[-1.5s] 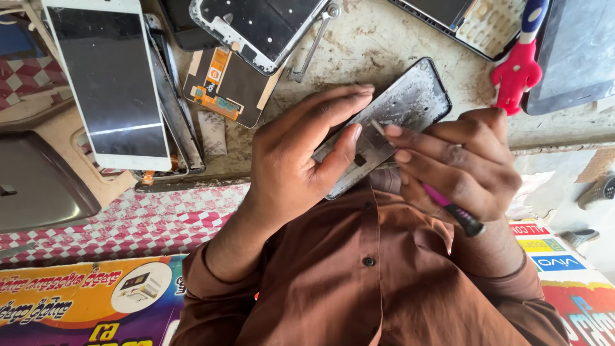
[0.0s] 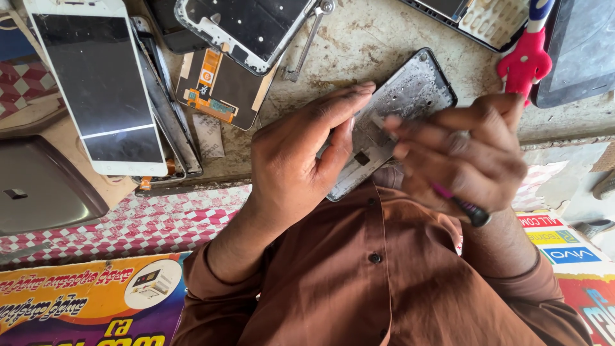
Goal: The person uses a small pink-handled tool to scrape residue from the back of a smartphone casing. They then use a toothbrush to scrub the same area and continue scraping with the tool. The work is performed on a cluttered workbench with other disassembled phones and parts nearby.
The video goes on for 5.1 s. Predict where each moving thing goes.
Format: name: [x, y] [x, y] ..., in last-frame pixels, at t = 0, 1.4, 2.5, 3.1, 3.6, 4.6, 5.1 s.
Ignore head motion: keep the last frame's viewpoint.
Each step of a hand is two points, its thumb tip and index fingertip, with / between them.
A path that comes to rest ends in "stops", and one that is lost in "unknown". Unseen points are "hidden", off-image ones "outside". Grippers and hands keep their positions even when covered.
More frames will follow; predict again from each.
pink-handled screwdriver: [435, 183] [432, 194] [437, 195] [447, 176] [441, 181] [457, 171] [455, 168]
right hand: [394, 142]/[406, 141] [407, 160]/[406, 163] [403, 170]/[404, 163] [421, 140]/[422, 135] [417, 152]/[419, 152] [429, 139]/[432, 135] [434, 127]/[437, 134]

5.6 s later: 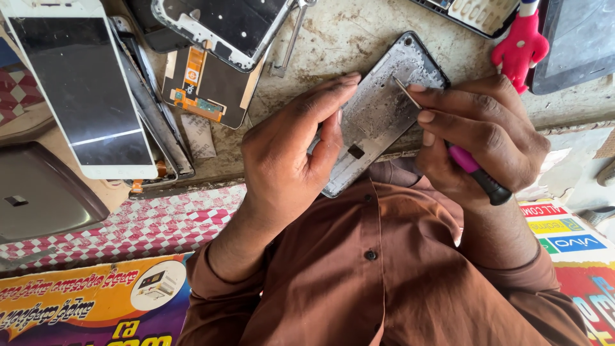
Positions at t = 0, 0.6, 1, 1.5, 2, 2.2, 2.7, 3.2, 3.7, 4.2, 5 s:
pink-handled screwdriver: [455, 153] [460, 150] [465, 143] [460, 149] [460, 152] [465, 141] [467, 141] [472, 139] [472, 139] [461, 154] [470, 145]
right hand: [428, 111]/[433, 118] [432, 105]/[438, 113] [444, 97]/[442, 108] [431, 106]/[439, 112] [434, 108]/[440, 112] [441, 97]/[446, 105] [440, 97]/[446, 105] [449, 98]/[450, 104] [442, 91]/[450, 100] [429, 120]/[435, 123] [433, 110]/[441, 113]

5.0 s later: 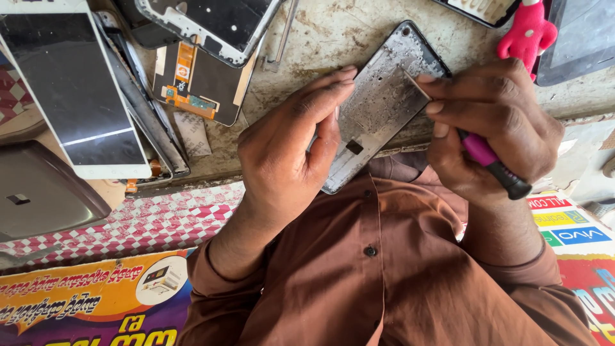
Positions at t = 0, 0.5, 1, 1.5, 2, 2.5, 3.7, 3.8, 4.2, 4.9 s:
pink-handled screwdriver: [471, 141] [472, 142] [483, 138] [484, 138] [482, 140] [496, 125] [486, 130] [484, 130] [492, 118] [484, 130]
right hand: [432, 104]/[440, 108] [433, 102]/[441, 109] [440, 95]/[451, 106] [441, 99]/[451, 109] [443, 101]/[449, 107] [452, 91]/[465, 94] [450, 99]/[461, 103] [452, 92]/[459, 97] [459, 73]/[464, 82] [448, 101]/[457, 104]

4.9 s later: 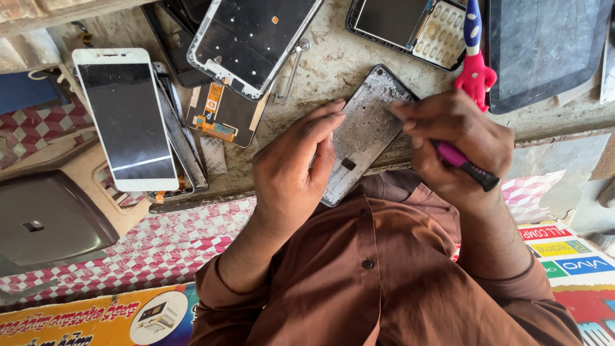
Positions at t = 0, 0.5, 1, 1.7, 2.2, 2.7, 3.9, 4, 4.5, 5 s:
pink-handled screwdriver: [443, 149] [446, 148] [447, 144] [448, 143] [437, 151] [431, 155] [431, 149] [434, 146] [437, 149] [449, 144]
right hand: [415, 127]/[420, 129] [415, 121]/[420, 127] [425, 117]/[425, 120] [423, 117]/[428, 122] [413, 128]/[414, 127] [403, 143]/[405, 135] [407, 126]/[405, 125] [414, 123]/[414, 122] [410, 131]/[412, 129] [422, 112]/[423, 115]

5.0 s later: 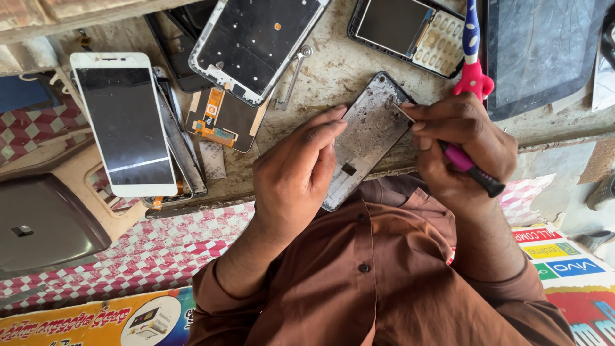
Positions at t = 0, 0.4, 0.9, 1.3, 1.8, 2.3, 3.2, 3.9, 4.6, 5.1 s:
pink-handled screwdriver: [451, 153] [446, 156] [452, 155] [448, 162] [443, 167] [453, 165] [461, 160] [462, 156] [472, 160] [476, 160]
left hand: [331, 137]/[340, 121] [330, 138]/[338, 121] [330, 135]/[338, 121] [329, 140]/[338, 123] [331, 136]/[340, 119] [331, 136]/[340, 119] [332, 134]/[340, 120] [331, 135]/[339, 119] [332, 135]/[341, 118] [351, 142]/[343, 121]
right hand: [424, 121]/[426, 125] [420, 132]/[423, 136] [421, 133]/[427, 136] [420, 139]/[429, 142] [408, 149]/[411, 144] [423, 148]/[427, 145] [431, 142]/[433, 143] [435, 140]/[437, 137] [436, 139]/[440, 140] [440, 139]/[447, 143]

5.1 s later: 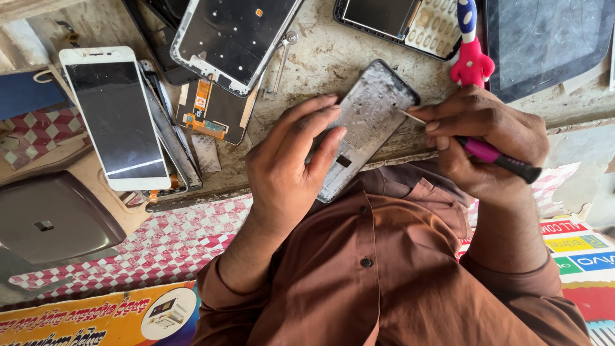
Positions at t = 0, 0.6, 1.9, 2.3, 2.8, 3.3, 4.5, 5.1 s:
pink-handled screwdriver: [473, 146] [439, 161] [429, 156] [432, 152] [434, 146] [430, 146] [420, 163] [422, 163]
left hand: [343, 130]/[332, 109] [357, 137]/[346, 103] [353, 136]/[342, 84] [355, 137]/[341, 88] stops
right hand: [435, 125]/[442, 129] [402, 139]/[409, 137] [395, 123]/[403, 134] [394, 124]/[402, 126] [395, 117]/[404, 118] [395, 111]/[402, 115] [384, 138]/[387, 138] [386, 139]/[388, 152]

